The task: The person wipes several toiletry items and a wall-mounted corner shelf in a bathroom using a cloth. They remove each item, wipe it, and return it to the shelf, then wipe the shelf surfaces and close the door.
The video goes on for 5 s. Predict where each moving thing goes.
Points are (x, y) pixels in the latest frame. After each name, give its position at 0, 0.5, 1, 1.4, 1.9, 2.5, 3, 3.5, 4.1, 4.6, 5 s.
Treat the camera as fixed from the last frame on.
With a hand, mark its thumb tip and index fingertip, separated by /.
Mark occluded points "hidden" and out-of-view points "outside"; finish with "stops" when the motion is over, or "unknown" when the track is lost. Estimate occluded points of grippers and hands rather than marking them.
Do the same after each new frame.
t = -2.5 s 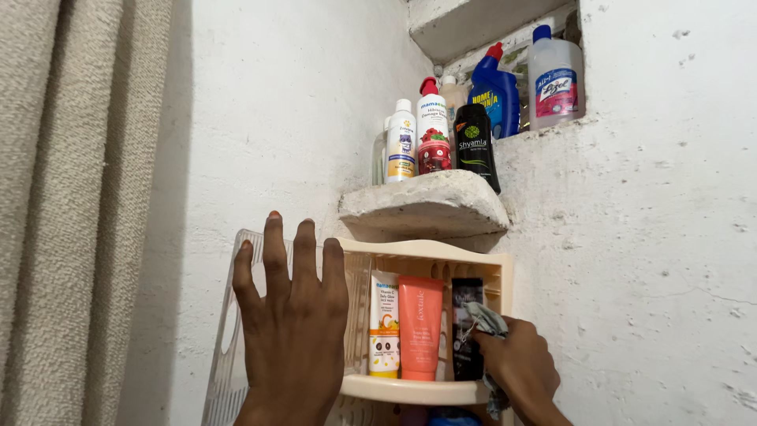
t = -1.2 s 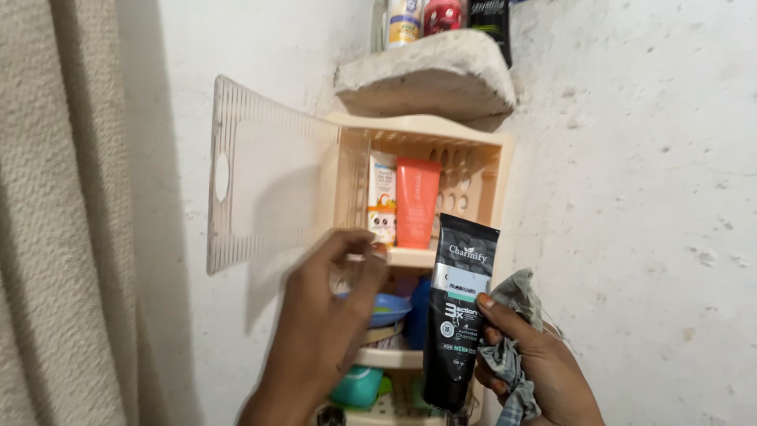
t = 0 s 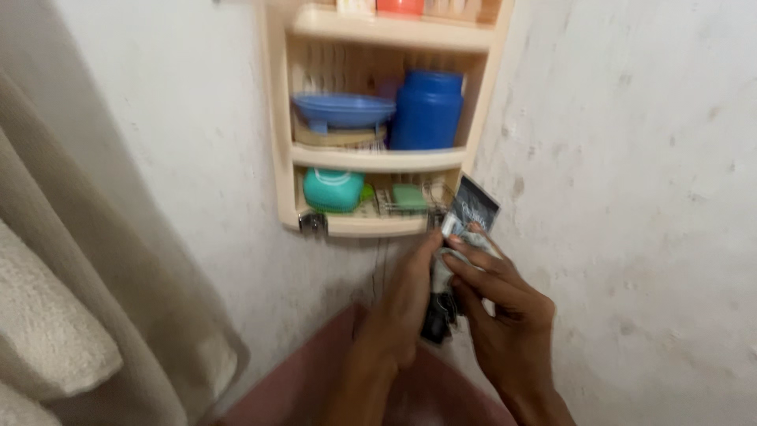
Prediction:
black Charmify face wash tube: (455, 254) (444, 277) (433, 281) (435, 300) (442, 306) (408, 264) (400, 275) (412, 294) (422, 303) (412, 292) (415, 302)
grey patterned cloth: (459, 251) (444, 267) (432, 275) (450, 235) (485, 235) (405, 258) (410, 282) (441, 233) (425, 267) (429, 286) (431, 321)
left hand: (427, 235)/(455, 239) (412, 254)/(448, 263) (398, 268)/(433, 264) (407, 268)/(442, 287) (421, 277)/(450, 304) (378, 256)/(408, 270) (369, 256)/(397, 289) (384, 272)/(404, 316) (394, 296)/(421, 329) (374, 277)/(414, 309) (379, 286)/(412, 311)
right hand: (457, 284)/(448, 256) (438, 291)/(430, 269) (425, 296)/(421, 274) (437, 243)/(428, 234) (482, 238)/(486, 228) (407, 254)/(416, 225) (389, 281)/(386, 246) (432, 232)/(427, 217) (416, 270)/(411, 246) (414, 296)/(405, 269) (410, 322)/(404, 287)

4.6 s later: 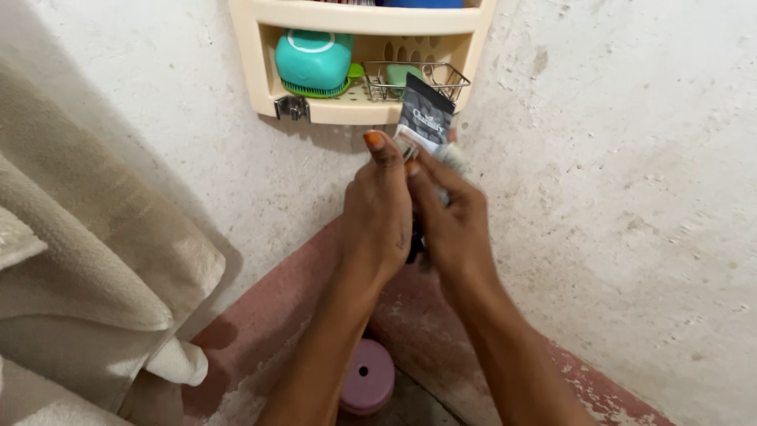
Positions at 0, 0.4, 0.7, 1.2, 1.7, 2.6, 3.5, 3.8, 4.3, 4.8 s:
black Charmify face wash tube: (419, 160) (421, 173) (436, 187) (464, 175) (385, 164) (399, 183) (393, 202) (381, 195) (379, 200) (382, 207)
grey patterned cloth: (440, 160) (439, 198) (450, 139) (516, 115) (453, 176) (384, 194) (390, 165) (363, 225) (356, 238) (389, 154)
left hand: (371, 129)/(420, 187) (378, 143)/(418, 189) (404, 157)/(426, 212) (475, 206)/(436, 152) (354, 151)/(392, 160) (365, 178)/(389, 171) (368, 193)/(390, 185) (351, 188)/(369, 185) (346, 190)/(364, 193) (353, 196)/(386, 205)
right hand: (420, 170)/(413, 142) (414, 196)/(410, 161) (447, 145)/(448, 113) (512, 105)/(530, 73) (477, 162)/(455, 146) (391, 183)/(387, 162) (397, 152)/(392, 134) (373, 214)/(363, 199) (367, 227)/(358, 213) (396, 146)/(394, 132)

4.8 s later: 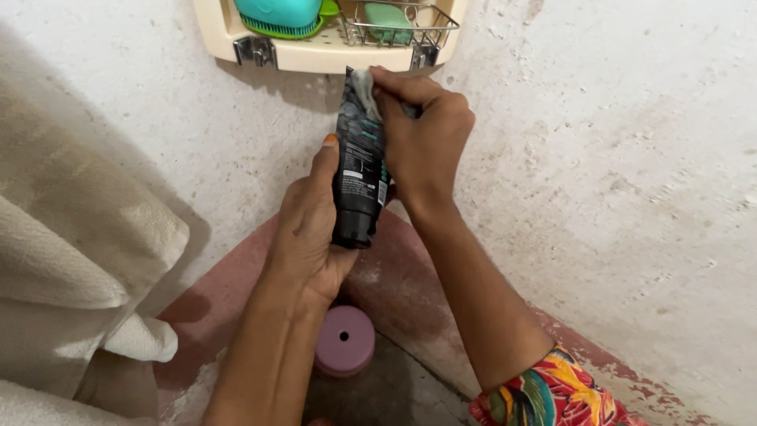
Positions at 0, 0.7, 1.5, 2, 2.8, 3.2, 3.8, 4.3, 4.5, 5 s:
black Charmify face wash tube: (362, 156) (353, 136) (352, 130) (319, 124) (365, 115) (364, 124) (360, 114) (371, 90) (370, 170) (371, 193)
grey patterned cloth: (369, 95) (341, 153) (394, 180) (456, 204) (415, 207) (425, 231) (355, 235) (319, 216) (350, 162) (349, 183)
left hand: (329, 143)/(366, 154) (310, 121)/(349, 145) (287, 101)/(347, 107) (290, 69)/(290, 61) (354, 47)/(365, 54) (343, 36)/(350, 9) (316, 44)/(390, 34) (291, 26)/(381, 13) (299, 48)/(376, 42) (307, 90)/(357, 78)
right hand: (378, 85)/(375, 67) (358, 154)/(354, 132) (381, 176)/(386, 151) (490, 172)/(459, 172) (435, 159)/(395, 203) (429, 167)/(387, 199) (359, 165)/(363, 86) (315, 145)/(314, 40) (345, 106)/outside (329, 132)/(310, 40)

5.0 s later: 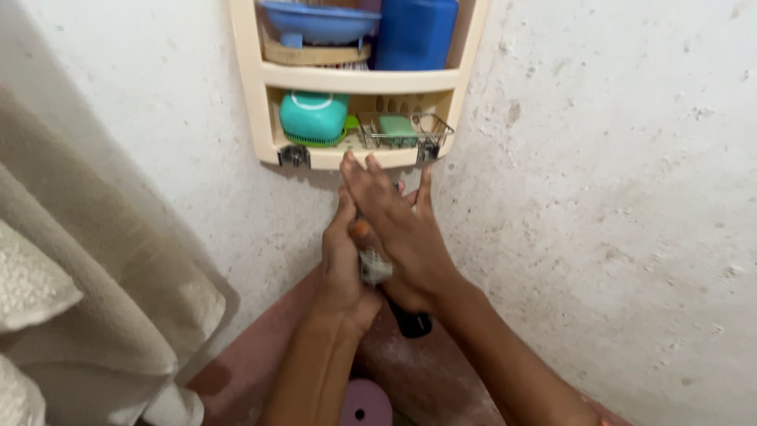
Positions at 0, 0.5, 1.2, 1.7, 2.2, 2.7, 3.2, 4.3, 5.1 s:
black Charmify face wash tube: (393, 272) (400, 272) (412, 209) (422, 194) (428, 188) (421, 188) (417, 194) (403, 195) (399, 147)
grey patterned cloth: (376, 266) (392, 207) (465, 168) (393, 213) (380, 224) (367, 229) (365, 233) (383, 202) (487, 190)
left hand: (341, 195)/(378, 181) (366, 177)/(410, 183) (399, 212)/(406, 242) (368, 168)/(376, 235) (361, 171)/(381, 232) (364, 181)/(385, 212) (356, 182)/(382, 235) (358, 179)/(382, 234) (342, 134)/(383, 182)
right hand: (359, 226)/(346, 163) (385, 163)/(387, 191) (472, 128)/(465, 150) (401, 182)/(401, 135) (386, 194)/(378, 145) (377, 199)/(369, 146) (369, 209)/(365, 160) (398, 179)/(377, 126) (507, 117)/(477, 152)

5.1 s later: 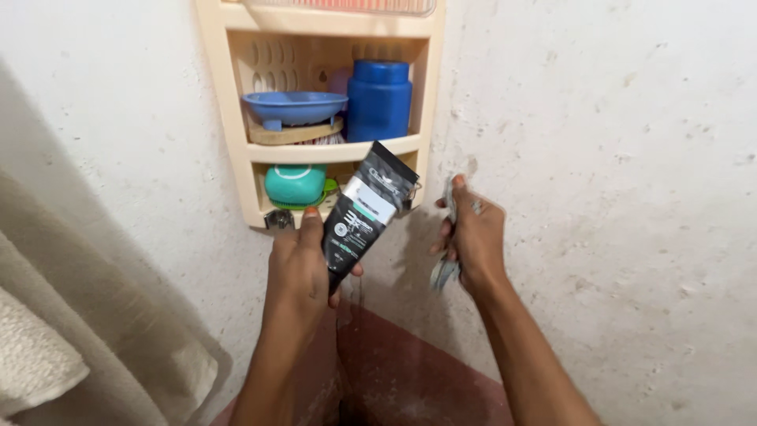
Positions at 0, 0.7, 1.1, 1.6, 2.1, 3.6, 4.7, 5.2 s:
black Charmify face wash tube: (362, 215) (615, 61) outside hidden outside outside outside outside
grey patterned cloth: (448, 243) (548, 184) (603, 110) (567, 18) outside outside outside outside
clear plastic cabinet door: (337, 5) (337, 5) outside outside outside outside stops
left hand: (311, 209)/(351, 246) (447, 140)/(435, 148) (440, 20)/outside outside outside outside outside outside
right hand: (456, 179)/(436, 210) (555, 120)/(538, 126) (620, 12)/(591, 33) outside outside outside outside outside

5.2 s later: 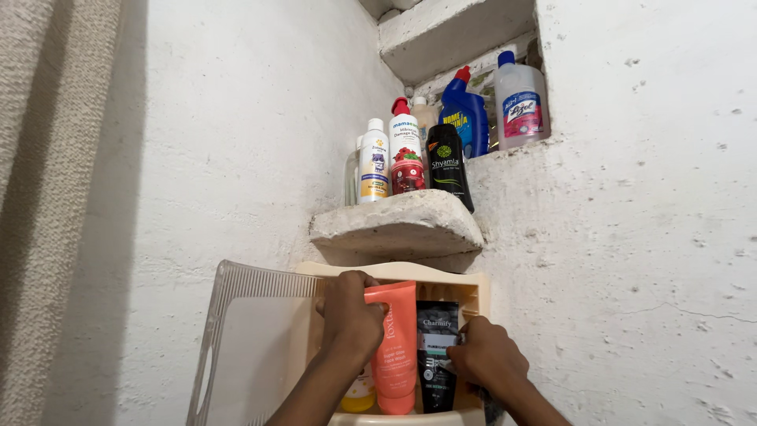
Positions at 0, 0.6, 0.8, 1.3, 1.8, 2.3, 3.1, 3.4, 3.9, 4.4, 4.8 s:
grey patterned cloth: (485, 396) (489, 399) (492, 408) (394, 338) (364, 392) hidden hidden hidden (383, 340) (440, 385) (494, 409)
coral Foxtale face wash tube: (394, 347) (391, 343) (381, 345) (346, 355) (310, 357) (297, 361) (284, 358) (287, 360) (314, 367) (424, 420) outside
white and yellow face wash tube: (360, 381) (358, 376) (348, 373) (305, 383) (269, 383) (260, 384) (252, 379) (253, 380) (281, 391) outside outside
left hand: (383, 303)/(375, 291) (374, 296)/(365, 285) (366, 293)/(356, 278) (333, 291)/(331, 279) (301, 297)/(299, 285) (301, 313)/(295, 299) (295, 317)/(287, 302) (296, 322)/(288, 306) (312, 329)/(302, 312) (408, 347)/(391, 331) (431, 375)/(434, 373)
right hand: (449, 354)/(471, 341) (446, 356)/(467, 348) (451, 337)/(471, 338) (369, 336)/(378, 324) (365, 377)/(374, 391) (371, 414)/(360, 409) (365, 397)/(369, 391) (360, 389)/(360, 382) (401, 321)/(398, 319) (411, 386)/(426, 359) (470, 406)/(464, 400)

